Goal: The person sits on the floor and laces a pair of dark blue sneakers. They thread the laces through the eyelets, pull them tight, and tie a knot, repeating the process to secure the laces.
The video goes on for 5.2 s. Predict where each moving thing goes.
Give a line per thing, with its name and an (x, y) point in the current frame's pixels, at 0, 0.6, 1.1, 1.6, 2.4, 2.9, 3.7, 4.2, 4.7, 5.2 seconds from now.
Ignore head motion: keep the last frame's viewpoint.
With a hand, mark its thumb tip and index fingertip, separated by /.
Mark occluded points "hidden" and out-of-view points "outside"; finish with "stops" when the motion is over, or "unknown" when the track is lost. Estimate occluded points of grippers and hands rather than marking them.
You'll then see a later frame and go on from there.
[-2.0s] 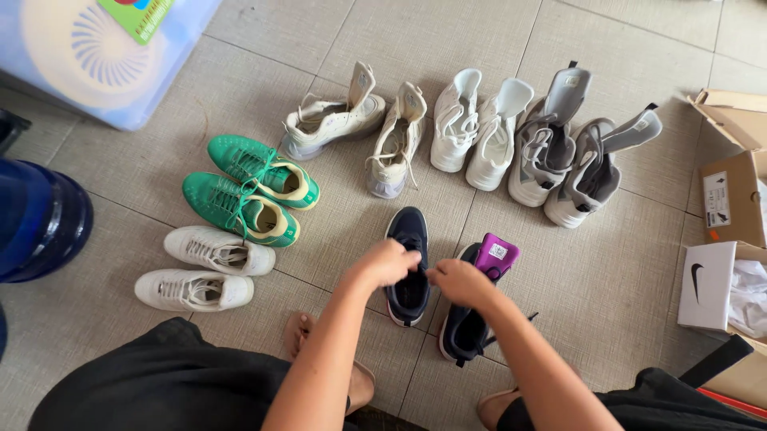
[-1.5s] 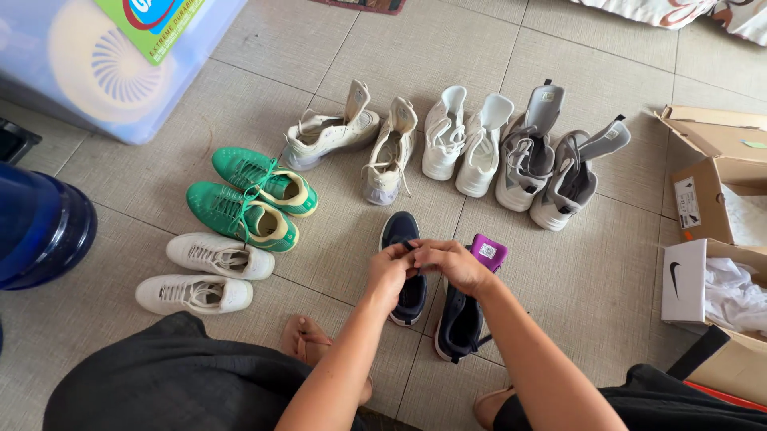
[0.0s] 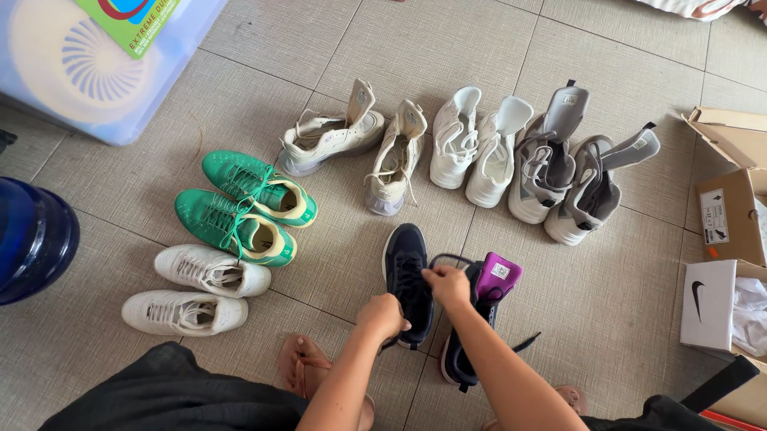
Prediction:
dark blue laced sneaker: (407, 283) (405, 285) (407, 283) (411, 287) (409, 283) (402, 284) (447, 249) (430, 280) (357, 275) (357, 293)
long dark blue shoelace: (523, 345) (523, 345) (523, 345) (523, 345) (523, 345) (523, 345) (523, 345) (523, 345) (516, 369) (510, 386)
left hand: (404, 326)/(389, 318) (413, 290)/(410, 282) (409, 295)/(400, 277) (415, 304)/(402, 276) (408, 324)/(396, 299) (405, 301)/(403, 297) (412, 280)/(417, 284) (381, 276)/(393, 272) (326, 279)/(337, 272) (442, 383)/(439, 366)
right hand: (425, 270)/(434, 274) (421, 284)/(416, 281) (417, 289)/(416, 287) (424, 297)/(419, 297) (429, 274)/(443, 262) (427, 310)/(438, 310) (437, 293)/(450, 287) (424, 331)/(433, 313) (500, 410)/(509, 361) (473, 401)/(478, 391)

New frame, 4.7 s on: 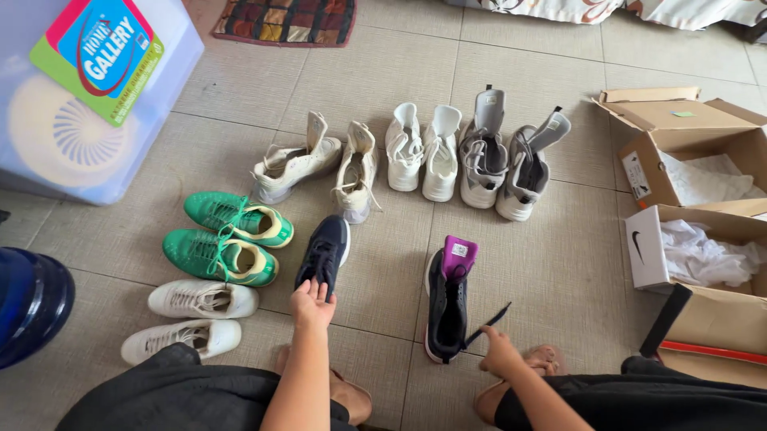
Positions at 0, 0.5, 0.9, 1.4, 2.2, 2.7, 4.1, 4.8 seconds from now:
dark blue sneaker with purple tongue lining: (447, 302) (447, 302) (444, 297) (485, 307) (485, 307) (485, 307) (438, 287) (432, 286)
long dark blue shoelace: (485, 327) (478, 339) (477, 303) (531, 227) (432, 264) (444, 244) (409, 198) (415, 198)
left hand: (304, 281)/(315, 276) (422, 353)/(419, 340) (452, 334)/(442, 306) (401, 247)/(400, 254) (403, 268)/(398, 262) (381, 230)/(386, 222) (428, 293)/(422, 257) (415, 292)/(427, 287)
right hand: (481, 369)/(483, 327) (456, 368)/(460, 360) (484, 291)/(489, 292) (668, 235)/(652, 232) (499, 305)/(495, 297) (535, 281)/(523, 286) (447, 293)/(455, 261) (450, 294)/(434, 283)

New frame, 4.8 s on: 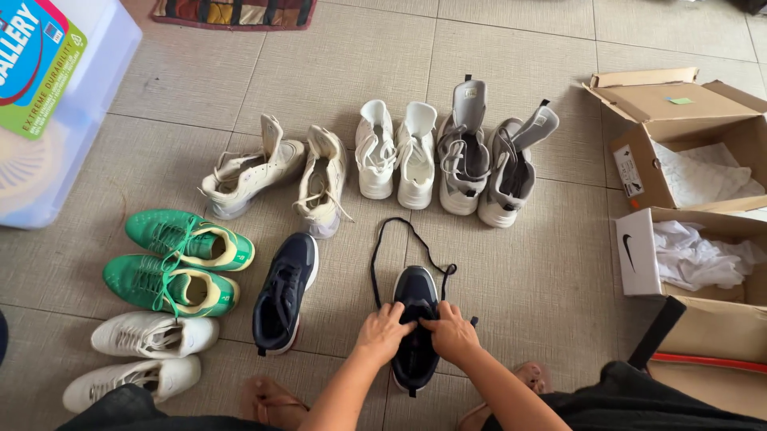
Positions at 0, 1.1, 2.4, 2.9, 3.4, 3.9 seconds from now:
dark blue sneaker with purple tongue lining: (415, 329) (439, 374) stops
long dark blue shoelace: (395, 220) (439, 292) (391, 330) (457, 374) (447, 362) (450, 351)
left hand: (397, 328)/(411, 321) (367, 273)/(368, 237) (420, 327)/(424, 347) outside (479, 371)/(477, 371) (470, 382)/(481, 387)
right hand: (436, 330)/(419, 316) (564, 253)/(570, 281) (474, 359)/(443, 381) (517, 311)/(497, 316) (468, 409)/(446, 377) (505, 369)/(492, 384)

